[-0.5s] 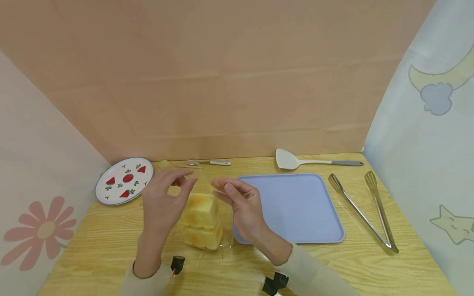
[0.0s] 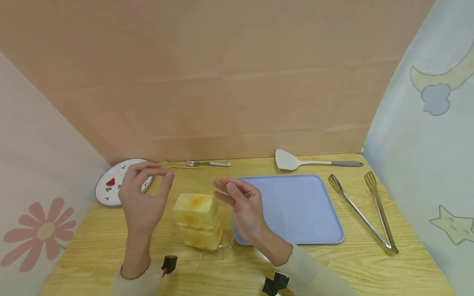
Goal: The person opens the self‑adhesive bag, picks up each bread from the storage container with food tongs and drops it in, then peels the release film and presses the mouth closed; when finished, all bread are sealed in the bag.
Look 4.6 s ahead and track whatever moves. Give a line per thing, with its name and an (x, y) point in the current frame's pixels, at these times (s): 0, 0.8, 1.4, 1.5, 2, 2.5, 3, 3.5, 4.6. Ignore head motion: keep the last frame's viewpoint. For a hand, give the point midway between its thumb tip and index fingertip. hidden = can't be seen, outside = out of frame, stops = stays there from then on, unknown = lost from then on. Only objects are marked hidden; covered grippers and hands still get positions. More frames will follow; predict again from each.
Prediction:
thin clear release film strip: (175, 171) (130, 175) (119, 176) (127, 183) hidden hidden hidden hidden hidden
left hand: (170, 175) (101, 179) (104, 188) (115, 191) (137, 207) (125, 205) (132, 189) (158, 178) (169, 183)

